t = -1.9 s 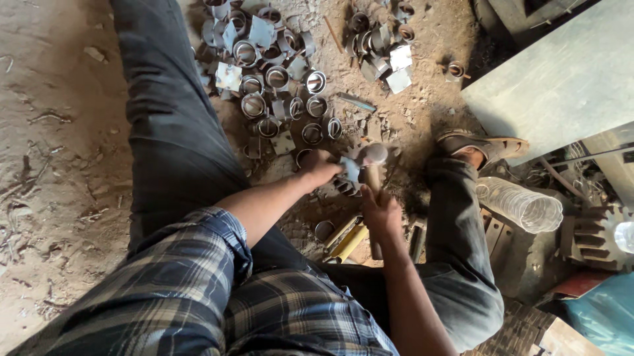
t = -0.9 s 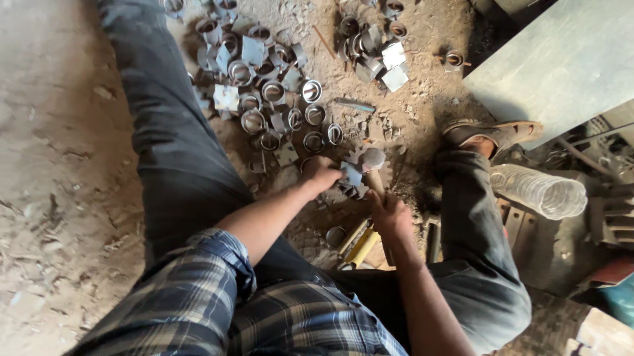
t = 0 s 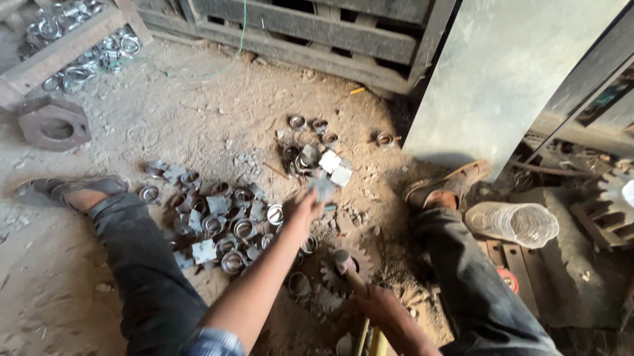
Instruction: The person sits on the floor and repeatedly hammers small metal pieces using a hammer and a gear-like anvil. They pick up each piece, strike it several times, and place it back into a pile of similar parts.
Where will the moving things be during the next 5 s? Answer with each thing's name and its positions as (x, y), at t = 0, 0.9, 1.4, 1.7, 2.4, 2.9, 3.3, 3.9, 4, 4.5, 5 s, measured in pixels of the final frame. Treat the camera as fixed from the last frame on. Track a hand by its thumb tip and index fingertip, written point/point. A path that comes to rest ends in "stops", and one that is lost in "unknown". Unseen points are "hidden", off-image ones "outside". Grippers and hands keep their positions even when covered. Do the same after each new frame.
wooden-handled hammer: (356, 280) (358, 280) (357, 277) (357, 274) (384, 246) (385, 253) (373, 264) (370, 257) (376, 256) (357, 265) (347, 272)
metal ring with square plate: (276, 214) (276, 214) (275, 207) (284, 212) (330, 270) (328, 266) (321, 261) (322, 259) (320, 261) (317, 261) (314, 259)
left hand: (315, 190)/(316, 190) (273, 232)/(280, 221) (271, 209)/(273, 208) (280, 206)/(284, 206) (334, 264)/(331, 260) (328, 256)/(322, 258) (328, 262)/(325, 257) (325, 264)/(322, 265) (326, 263)/(322, 265) (325, 262)/(320, 264) (323, 263)/(319, 256)
right hand: (352, 298)/(357, 302) (354, 295)/(365, 298) (356, 294)/(368, 298) (357, 289)/(365, 295) (372, 257)/(375, 264) (371, 260)/(374, 268) (362, 271)/(366, 271) (363, 265)/(369, 276) (368, 262)/(370, 271) (351, 273)/(361, 277) (343, 283)/(358, 285)

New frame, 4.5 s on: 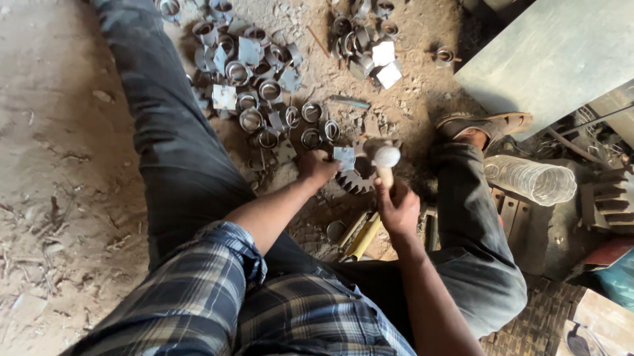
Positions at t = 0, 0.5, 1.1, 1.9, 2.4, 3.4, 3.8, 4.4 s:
wooden-handled hammer: (384, 176) (365, 180) (386, 181) (397, 172) (382, 177) (400, 178) (380, 179) (375, 186)
right hand: (378, 181)/(382, 189) (359, 188)/(370, 195) (378, 180)/(380, 177) (388, 177)/(385, 185) (370, 183)/(377, 183) (393, 181)/(390, 200) (376, 181)/(374, 197) (366, 188)/(376, 202)

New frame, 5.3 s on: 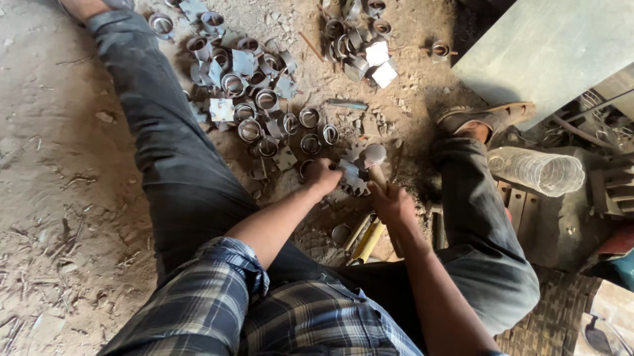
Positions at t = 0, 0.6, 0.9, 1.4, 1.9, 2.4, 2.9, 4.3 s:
wooden-handled hammer: (378, 177) (365, 169) (366, 172) (391, 170) (383, 173) (370, 179) (379, 173) (365, 179)
left hand: (343, 171)/(336, 170) (336, 164)/(330, 161) (334, 166)/(326, 153) (336, 165)/(334, 163) (337, 164)/(333, 163) (338, 166)/(335, 165) (336, 167)/(332, 165) (333, 169)/(326, 162)
right hand: (373, 185)/(377, 196) (359, 176)/(364, 191) (360, 180)/(365, 196) (388, 174)/(384, 165) (377, 178)/(379, 182) (371, 186)/(373, 201) (376, 181)/(375, 201) (359, 187)/(365, 201)

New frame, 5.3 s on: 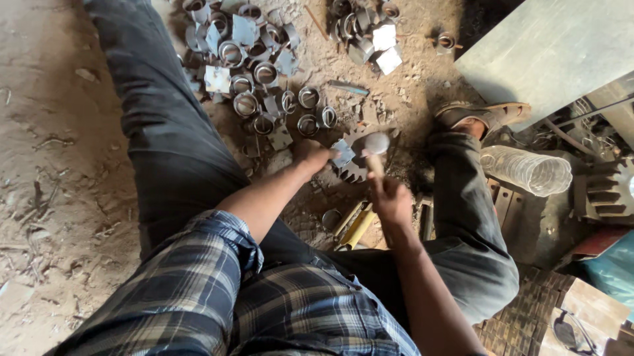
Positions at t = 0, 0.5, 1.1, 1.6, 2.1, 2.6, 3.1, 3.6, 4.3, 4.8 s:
wooden-handled hammer: (375, 165) (368, 171) (394, 161) (384, 161) (371, 163) (397, 161) (375, 168) (371, 172) (388, 167) (385, 166)
right hand: (371, 173)/(371, 186) (364, 180)/(372, 189) (387, 169)/(391, 176) (381, 170)/(381, 190) (361, 171)/(370, 184) (390, 169)/(385, 181) (370, 172)/(373, 195) (365, 181)/(374, 195) (381, 173)/(387, 179) (381, 174)/(380, 193)

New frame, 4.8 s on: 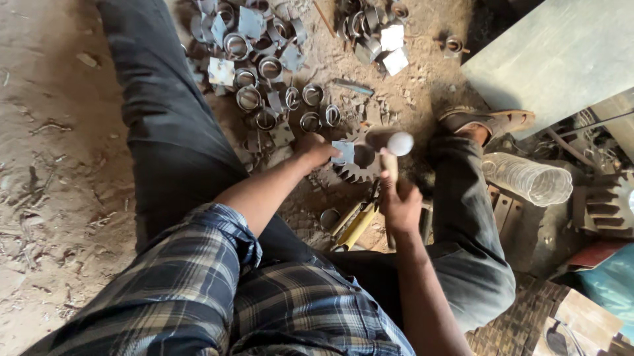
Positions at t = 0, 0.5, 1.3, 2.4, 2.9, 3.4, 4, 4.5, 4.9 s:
wooden-handled hammer: (389, 165) (374, 169) (369, 166) (368, 164) (372, 163) (389, 161) (391, 165) (388, 162) (383, 170)
left hand: (339, 155)/(327, 158) (335, 155)/(326, 152) (332, 153)/(324, 155) (335, 153)/(328, 153) (335, 145)/(329, 150) (338, 147)/(332, 149) (338, 144)/(333, 146) (339, 143)/(331, 147) (333, 146)/(328, 150)
right hand: (385, 174)/(383, 192) (367, 176)/(366, 190) (365, 174)/(367, 186) (362, 174)/(364, 186) (370, 173)/(369, 190) (385, 170)/(382, 184) (388, 170)/(381, 184) (384, 170)/(379, 190) (376, 174)/(374, 192)

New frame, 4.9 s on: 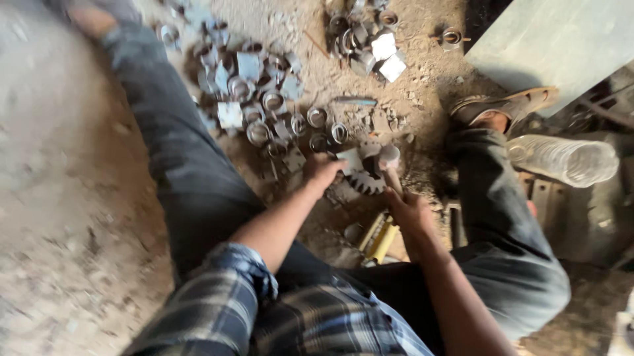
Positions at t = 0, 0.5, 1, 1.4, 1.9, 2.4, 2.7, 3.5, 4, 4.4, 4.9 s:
wooden-handled hammer: (393, 181) (379, 185) (391, 186) (384, 186) (385, 183) (396, 173) (411, 180) (438, 168) (410, 175) (391, 185) (404, 176)
metal ring with square plate: (348, 160) (333, 143) (383, 13) stops
metal ring with square plate: (339, 133) (339, 133) (339, 133) (339, 133) (338, 139) (353, 150) (362, 170) (357, 168) (357, 166) (358, 164) (359, 170)
left hand: (344, 163)/(340, 167) (327, 148)/(325, 147) (351, 72)/(341, 64) (325, 133)/(329, 129) (334, 143)/(330, 132) (356, 157)/(349, 144) (360, 188)/(362, 172) (351, 169)/(347, 160) (352, 167)/(347, 164) (354, 169)/(350, 164) (352, 173)/(347, 176)
right hand: (386, 186)/(388, 204) (377, 194)/(378, 205) (386, 199)/(379, 214) (377, 197)/(376, 212) (375, 196)/(376, 211) (392, 183)/(385, 200) (399, 187)/(404, 202) (428, 178)/(421, 185) (404, 183)/(401, 187) (384, 193)/(391, 207) (400, 185)/(400, 200)

